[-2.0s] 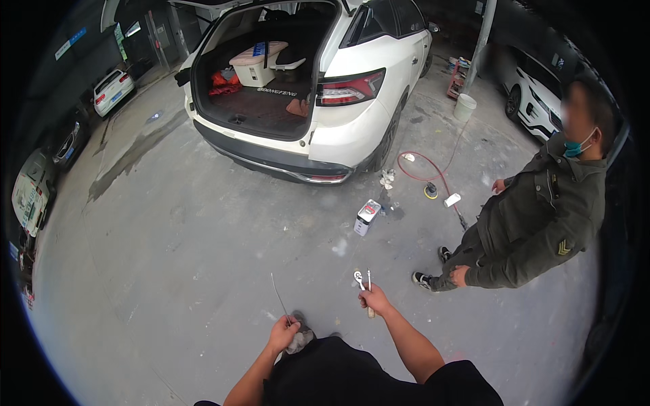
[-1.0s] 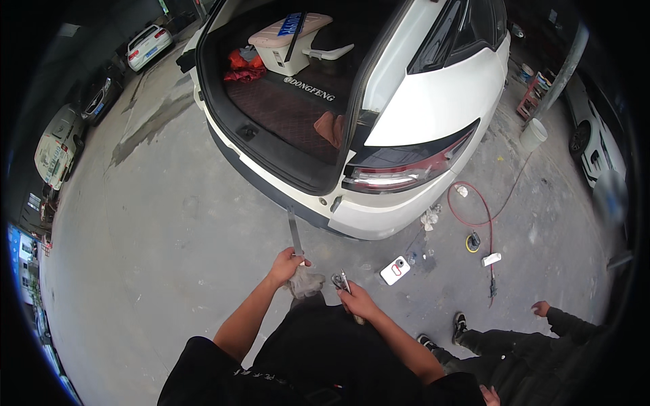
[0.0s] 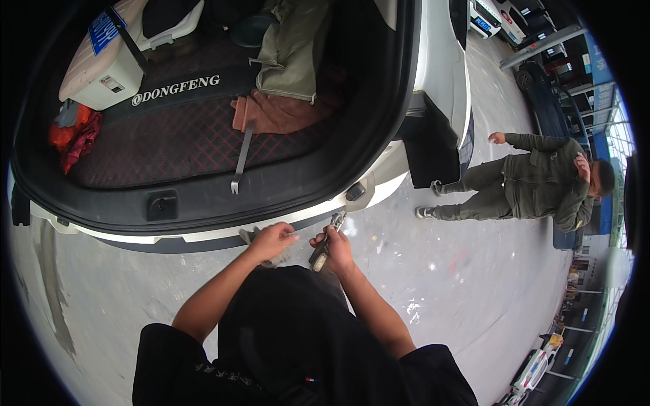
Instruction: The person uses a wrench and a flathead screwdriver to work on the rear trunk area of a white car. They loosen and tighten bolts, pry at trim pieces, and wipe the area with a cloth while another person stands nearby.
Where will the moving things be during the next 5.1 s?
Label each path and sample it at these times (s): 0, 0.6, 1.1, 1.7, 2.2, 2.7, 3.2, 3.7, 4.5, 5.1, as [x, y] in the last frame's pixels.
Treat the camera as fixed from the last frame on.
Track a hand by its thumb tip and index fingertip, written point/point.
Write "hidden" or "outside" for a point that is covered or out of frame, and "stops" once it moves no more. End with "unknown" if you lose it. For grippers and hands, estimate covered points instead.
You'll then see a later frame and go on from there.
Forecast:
ratchet wrench: [329, 234] [280, 228] [297, 234] [323, 236] [322, 242] [316, 263] [314, 262] [312, 262] [309, 240] [305, 238]
screwdriver with yellowish handle: [326, 249] [326, 215] [325, 213] [312, 226] [292, 241] [297, 237] [300, 237] [307, 233] [329, 212] [324, 212]
grey cloth work glove: [261, 247] [277, 268] [279, 273] [284, 271] [285, 270] [288, 265] [291, 266] [289, 263] [293, 250] [260, 232]
left hand: [295, 236]/[293, 234] [276, 244]/[279, 249] [286, 252]/[294, 252] [290, 248]/[293, 244] [294, 243]/[299, 248] [294, 229]/[300, 238] [295, 228]/[303, 238] [310, 235]/[312, 242] [317, 227]/[318, 221] [315, 226]/[313, 212]
right hand: [331, 226]/[324, 230] [337, 197]/[328, 202] [338, 197]/[327, 200] [337, 215]/[315, 221] [319, 241]/[319, 239] [310, 264]/[312, 261] [310, 262]/[311, 263] [308, 267]/[310, 261] [305, 240]/[308, 234] [299, 237]/[299, 235]

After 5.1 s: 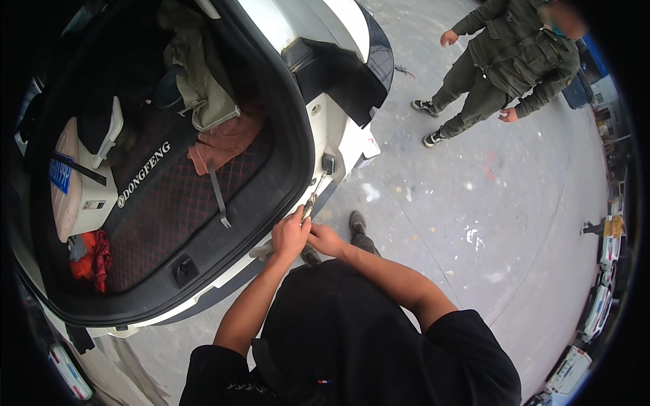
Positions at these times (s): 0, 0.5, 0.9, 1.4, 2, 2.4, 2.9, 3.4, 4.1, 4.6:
ratchet wrench: [310, 233] [313, 235] [310, 232] [319, 239] [314, 237] [312, 240] [322, 246] [320, 245] stops
grey cloth work glove: [264, 251] [306, 252] [300, 252] [303, 251] [311, 249] [305, 251] [310, 246] stops
left hand: [309, 219]/[303, 207] [311, 215]/[310, 219] [308, 216]/[311, 221] [312, 215]/[306, 223] [302, 208]/[312, 221] [303, 214]/[303, 219] stops
right hand: [302, 236]/[304, 233] [312, 238]/[320, 239] [309, 238]/[314, 233] [321, 243]/[328, 247] [318, 199]/[317, 208] [308, 191]/[304, 199] stops

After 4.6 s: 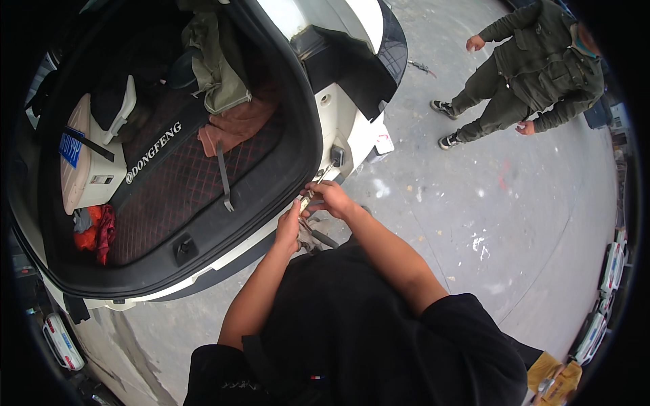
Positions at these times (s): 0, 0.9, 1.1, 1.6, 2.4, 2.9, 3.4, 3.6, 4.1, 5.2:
ratchet wrench: [318, 234] [315, 234] [315, 235] [315, 234] [291, 261] [262, 268] [243, 273] [234, 272] [236, 256] [250, 260]
screwdriver with yellowish handle: [309, 195] [306, 198] [310, 195] [309, 192] [280, 211] [242, 223] [229, 233] [226, 232] [236, 209] [244, 211]
grey cloth work glove: [309, 236] [314, 238] [312, 236] [311, 239] [282, 252] [255, 265] [241, 275] [234, 276] [240, 256] [249, 258]
left hand: [301, 202]/[305, 209] [299, 201]/[305, 208] [299, 202]/[305, 210] [295, 200]/[306, 212] [265, 229]/[274, 235] [229, 244]/[240, 248] [217, 246]/[227, 252] [213, 244]/[223, 251] [220, 224]/[228, 235] [228, 229]/[238, 237]
right hand: [309, 178]/[309, 190] [307, 181]/[311, 196] [312, 177]/[310, 190] [328, 159]/[327, 174] [292, 161]/[294, 175] [307, 192]/[308, 199] [322, 156]/[316, 160] [327, 158]/[318, 156] [324, 158]/[314, 157] [329, 144]/[320, 155]

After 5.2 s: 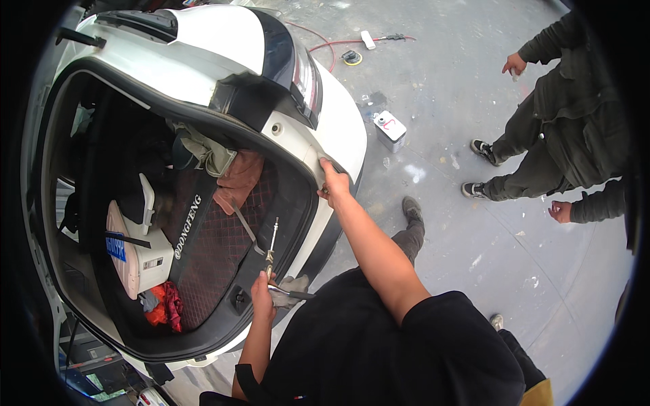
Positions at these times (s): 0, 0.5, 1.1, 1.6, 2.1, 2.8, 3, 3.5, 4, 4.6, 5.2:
flat metal pry bar: [247, 227] [247, 227] [247, 227] [247, 227] [247, 227] [247, 227] [247, 227] [271, 228] [368, 196] [360, 193] [359, 181]
ratchet wrench: [290, 293] [293, 288] [299, 291] [305, 289] [304, 295] [299, 295] [298, 307] [263, 266] [250, 241] stops
screwdriver with yellowish handle: [271, 252] [268, 249] [270, 253] [269, 259] [273, 262] [265, 266] [261, 289] [242, 273] [235, 258] stops
grey cloth work glove: [289, 291] [289, 287] [295, 287] [302, 287] [302, 292] [298, 293] [300, 307] [283, 281] [283, 269] [353, 203] [355, 192]
left hand: [261, 272]/[274, 276] [264, 268]/[277, 271] [269, 270]/[282, 270] [276, 276]/[288, 273] [276, 279]/[288, 278] [271, 283]/[283, 281] [272, 304]/[282, 298] [250, 278]/[259, 272] [267, 247]/[270, 247] [323, 170]/[339, 175] [324, 167]/[334, 167]
right hand: [322, 160]/[323, 173] [330, 158]/[330, 175] [334, 154]/[334, 170] [343, 150]/[341, 170] [334, 151]/[335, 167] [322, 185]/[330, 196] [273, 222]/[280, 213] [287, 228]/[292, 224] [381, 210]/[383, 202] [367, 205]/[372, 206] [373, 202]/[376, 201]

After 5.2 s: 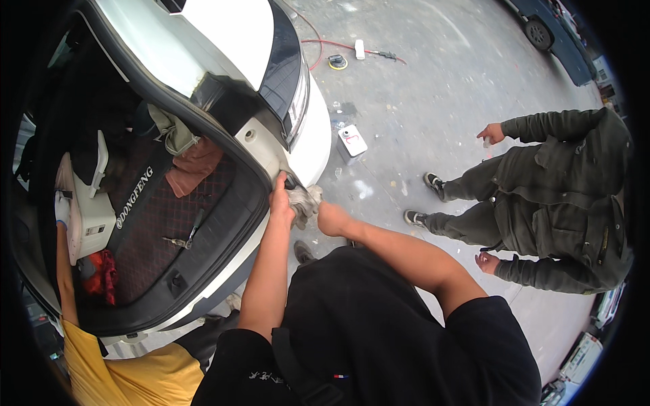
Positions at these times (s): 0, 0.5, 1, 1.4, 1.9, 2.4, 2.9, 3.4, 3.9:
flat metal pry bar: [314, 200] [315, 202] [312, 205] [314, 202] [315, 204] [311, 193] [310, 216] [316, 217] [317, 209]
grey cloth work glove: [305, 204] [306, 206] [305, 208] [307, 208] [307, 205] [308, 204] [317, 260] [322, 295] [385, 254]
left hand: [281, 173]/[291, 175] [284, 171]/[297, 173] [283, 172]/[296, 176] [283, 174]/[300, 182] [286, 172]/[302, 182] [286, 171]/[300, 179] [300, 241]/[307, 240] [303, 291]/[306, 286] [361, 230]/[377, 235]
right hand: [321, 220]/[323, 219] [323, 219]/[323, 219] [324, 219]/[324, 218] [323, 213]/[326, 215] [327, 211]/[328, 216] [329, 203]/[335, 204] [324, 217]/[326, 221] [325, 208]/[328, 214] [328, 203]/[333, 213]

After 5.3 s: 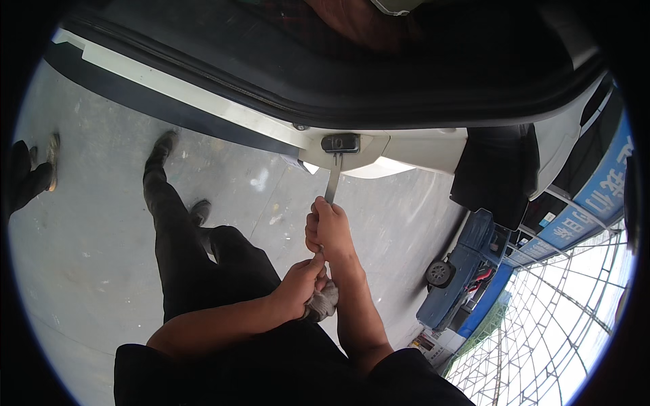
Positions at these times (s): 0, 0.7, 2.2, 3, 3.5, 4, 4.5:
flat metal pry bar: [330, 197] [317, 192] [284, 201] [288, 179] stops
grey cloth work glove: [321, 301] [293, 292] [241, 252] [287, 161] [284, 159] [284, 157] [264, 179]
left hand: [321, 253]/[321, 276] [303, 244]/[296, 264] [284, 221]/[270, 227] [329, 121]/[315, 132] [325, 120]/[312, 132] [326, 119]/[311, 131] [299, 161]/[292, 168]
right hand: [319, 200]/[320, 217] [305, 191]/[296, 205] [292, 190]/[277, 197] [287, 184]/[273, 191] [283, 182]/[269, 189] stops

